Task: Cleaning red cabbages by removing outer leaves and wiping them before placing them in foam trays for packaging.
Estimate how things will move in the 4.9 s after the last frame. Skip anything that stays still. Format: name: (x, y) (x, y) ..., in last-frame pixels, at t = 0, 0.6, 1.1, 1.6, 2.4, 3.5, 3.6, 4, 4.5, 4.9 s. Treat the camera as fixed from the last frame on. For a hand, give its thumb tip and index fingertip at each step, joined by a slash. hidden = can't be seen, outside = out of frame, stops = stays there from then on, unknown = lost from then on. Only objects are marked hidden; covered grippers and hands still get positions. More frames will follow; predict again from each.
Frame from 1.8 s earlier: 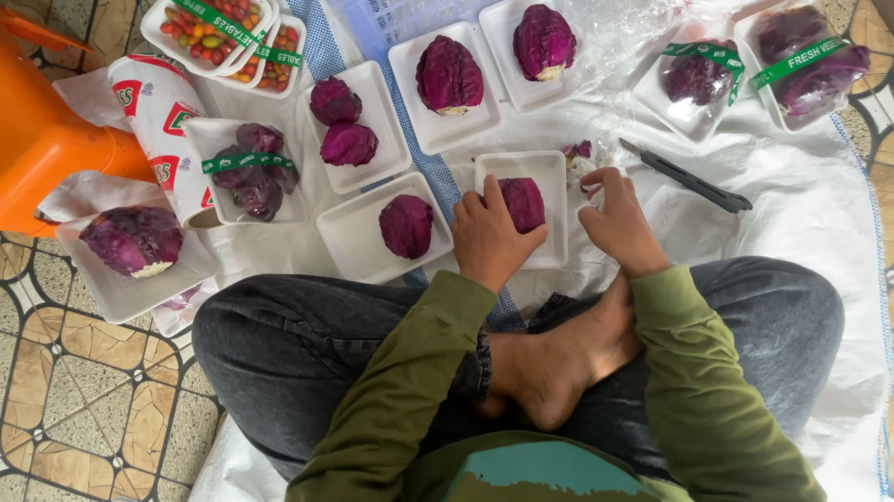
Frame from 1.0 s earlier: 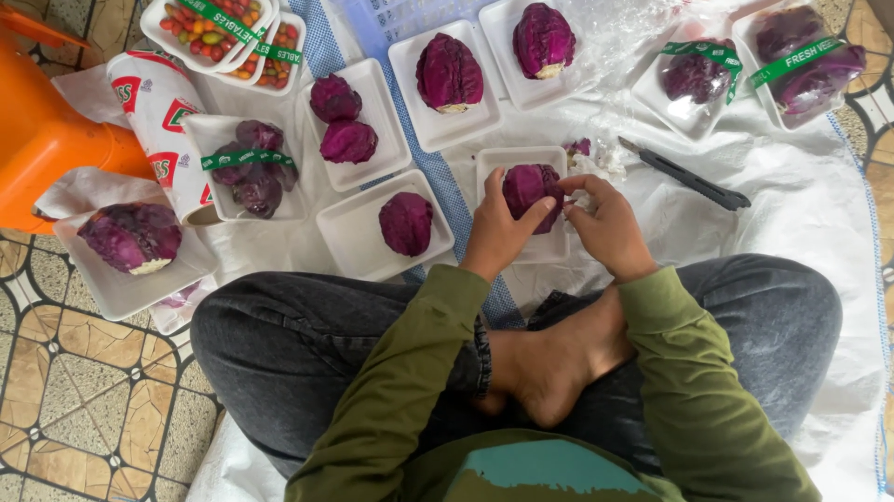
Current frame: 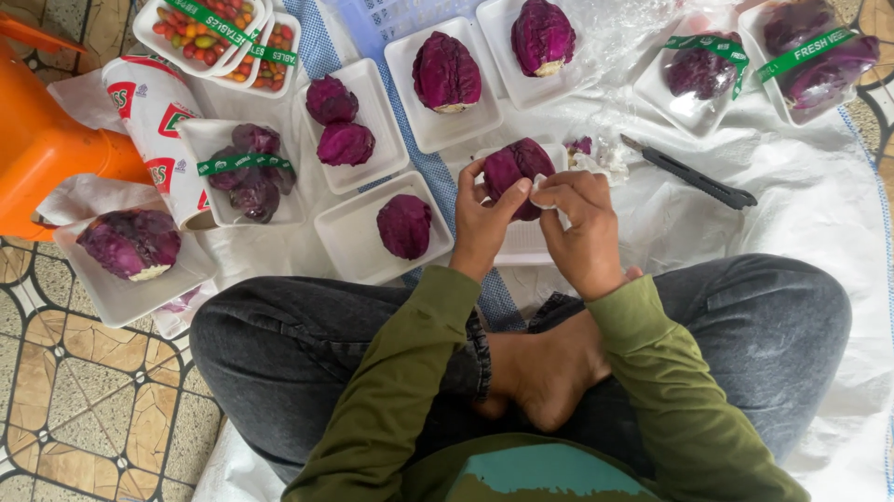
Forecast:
red cabbage: (518, 179) (540, 178) (521, 187) (515, 185) (508, 174) (528, 188) (530, 190) (541, 198) (560, 218) (570, 226)
crumpled white tissue: (545, 190) (583, 209) (555, 203) (555, 199) (562, 216) (619, 170) (616, 168) (614, 167) (615, 182) (611, 185)
left hand: (524, 178)/(487, 158) (513, 168)/(522, 141) (522, 181)/(506, 154) (514, 175)/(497, 152) (536, 186)/(482, 134) (560, 236)/(518, 146) (564, 238)/(519, 148) (569, 232)/(530, 170) (581, 256)/(550, 210) (590, 262)/(566, 227)
right hand: (548, 198)/(530, 197) (580, 191)/(575, 169) (542, 207)/(551, 183) (547, 201)/(545, 186) (539, 208)/(543, 204) (635, 160)/(628, 149) (623, 169)/(623, 143) (613, 172)/(619, 142) (612, 186)/(620, 163) (610, 191)/(620, 171)

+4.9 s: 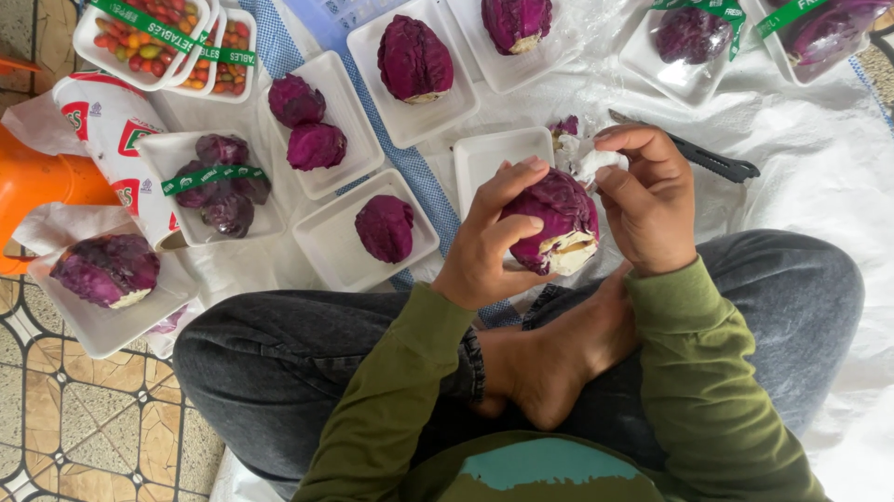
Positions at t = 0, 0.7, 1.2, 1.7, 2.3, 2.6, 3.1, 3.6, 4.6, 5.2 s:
red cabbage: (550, 222) (528, 212) (532, 207) (530, 204) (533, 207) (524, 199) (530, 200) (527, 203) (518, 193) (544, 212)
crumpled white tissue: (599, 166) (557, 204) (582, 188) (576, 219) (589, 218) (575, 217) (582, 212) (577, 212) (581, 190) (579, 182)
left hand: (577, 258)/(543, 226) (565, 244)/(534, 174) (564, 242)/(532, 174) (561, 240)/(529, 174) (567, 236)/(538, 179) (559, 228)/(526, 169) (565, 232)/(531, 172) (565, 228)/(537, 178) (557, 221)/(516, 178) (579, 260)/(547, 208)
right hand: (599, 174)/(608, 151) (539, 204)/(543, 181) (568, 189)/(574, 173) (564, 208)/(556, 205) (573, 201)/(561, 207) (564, 203)/(550, 194) (574, 198)/(567, 190) (560, 197)/(565, 194) (579, 182)/(588, 165) (565, 187)/(555, 179)

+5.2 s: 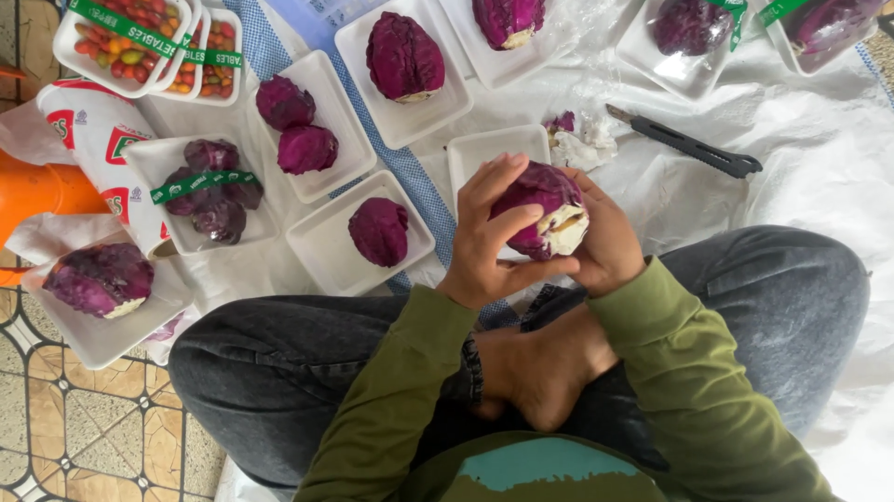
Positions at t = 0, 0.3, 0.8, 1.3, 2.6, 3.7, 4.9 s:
red cabbage: (542, 211) (537, 203) (533, 203) (521, 202) (502, 185) (487, 171) (484, 163)
crumpled white tissue: (577, 179) (576, 175) (575, 168) (555, 191) (539, 198) (531, 207) (534, 197)
left hand: (578, 261)/(544, 209) (510, 187)/(503, 149) (500, 176)/(520, 154) (519, 197)/(513, 152) (466, 164)/(482, 138) (430, 157)/(468, 157) (433, 154)/(455, 152)
right hand: (563, 184)/(552, 175) (568, 176)/(561, 170) (571, 177)/(569, 158) (541, 188)/(544, 179) (532, 210)/(522, 182) (515, 207)/(523, 193) (520, 201)/(526, 186)

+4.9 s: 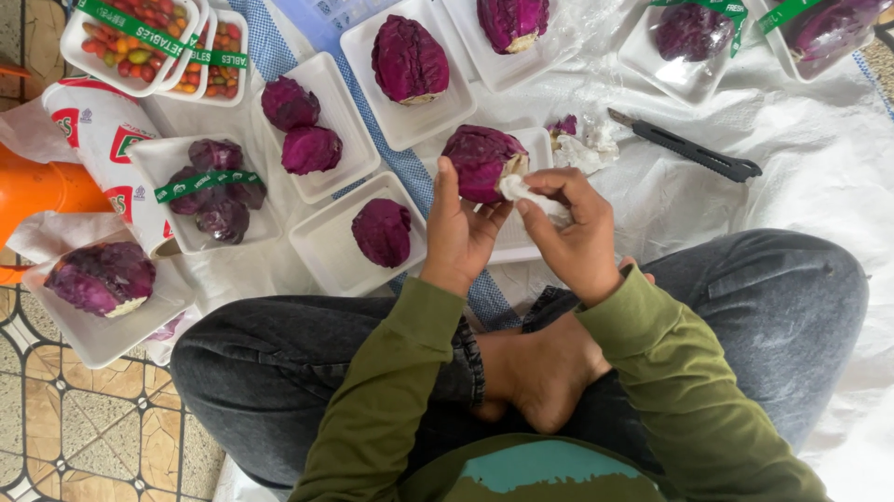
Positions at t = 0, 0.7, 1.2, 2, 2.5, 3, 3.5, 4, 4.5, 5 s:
crumpled white tissue: (534, 198) (536, 216) (527, 199) (528, 209) (528, 210) (568, 177) (559, 164) (531, 172) (535, 174) (530, 181)
left hand: (434, 155)/(455, 154) (465, 163)/(446, 154) (476, 167)/(442, 156) (444, 160)/(452, 155) (447, 160)/(454, 153) (430, 160)/(482, 155) (436, 156)/(488, 158) (446, 157)/(470, 155) (451, 158)/(459, 150) (450, 161)/(458, 151)
right hand: (519, 202)/(526, 186) (520, 205)/(523, 203) (520, 200)/(520, 198) (515, 207)/(516, 199) (516, 209)/(518, 197) (579, 163)/(585, 139) (579, 163)/(587, 141) (517, 190)/(536, 160) (521, 185)/(533, 162) (520, 191)/(518, 178)

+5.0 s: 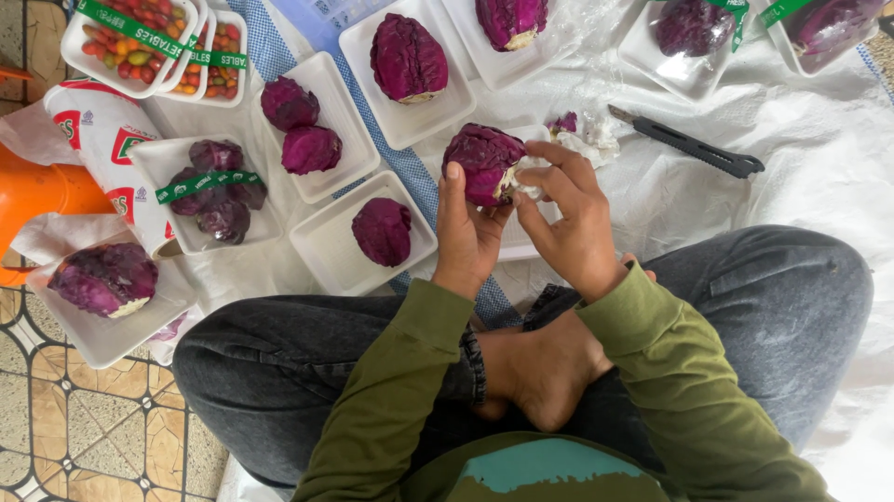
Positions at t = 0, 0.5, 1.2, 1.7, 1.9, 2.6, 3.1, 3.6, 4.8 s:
crumpled white tissue: (529, 179) (530, 184) (538, 189) (528, 187) (521, 179) (512, 173) (509, 166) (510, 164) (523, 173)
left hand: (448, 159)/(457, 148) (450, 160)/(451, 151) (460, 163)/(453, 149) (446, 162)/(452, 150) (440, 166)/(464, 153) (437, 167)/(482, 154) (432, 169)/(487, 156) (434, 169)/(500, 159) (444, 158)/(463, 150)
right hand: (520, 189)/(517, 176) (515, 191)/(520, 174) (527, 185)/(526, 176) (516, 195)/(517, 175) (504, 197)/(520, 140) (205, 354)/(100, 308) (336, 226)/(266, 118) (357, 239)/(324, 76) (515, 180)/(528, 149)

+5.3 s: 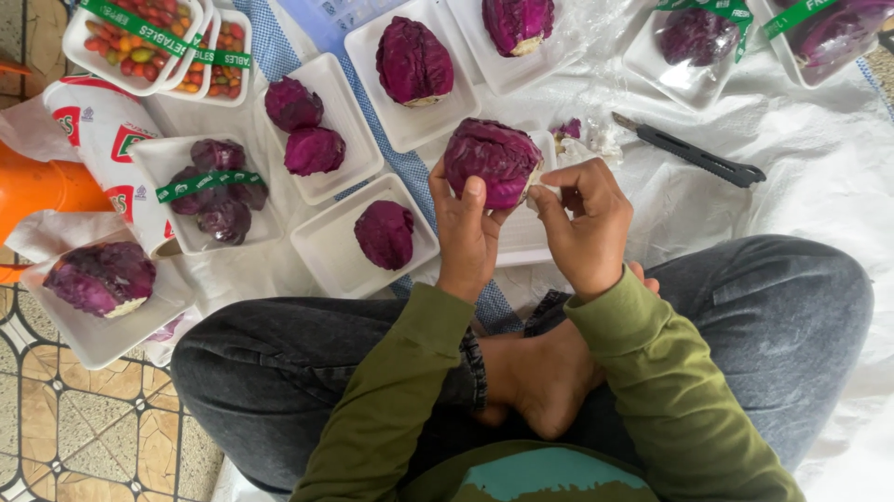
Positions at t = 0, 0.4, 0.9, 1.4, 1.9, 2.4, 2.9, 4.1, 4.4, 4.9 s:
red cabbage: (492, 163) (485, 158) (481, 160) (492, 169) (508, 180) (510, 180) (515, 188) (513, 183) (501, 175) (486, 165)
crumpled white tissue: (546, 191) (537, 192) (556, 171) (548, 170) (561, 160) (550, 168) (545, 178) (567, 156) (554, 161) (544, 179)
left hand: (477, 176)/(451, 148) (462, 164)/(449, 141) (430, 158)/(470, 150) (476, 164)/(477, 139) (518, 187)/(492, 132) (543, 201)/(500, 132) (547, 211)/(522, 145) (517, 186)/(496, 136) (467, 153)/(492, 152) (438, 158)/(481, 158)
right hand: (535, 184)/(546, 181) (521, 186)/(530, 184) (552, 167)/(566, 157) (539, 172)/(548, 160) (553, 166)/(564, 150) (539, 170)/(545, 152) (536, 174)/(530, 161) (550, 158)/(553, 140) (537, 167)/(546, 150) (527, 178)/(537, 161)

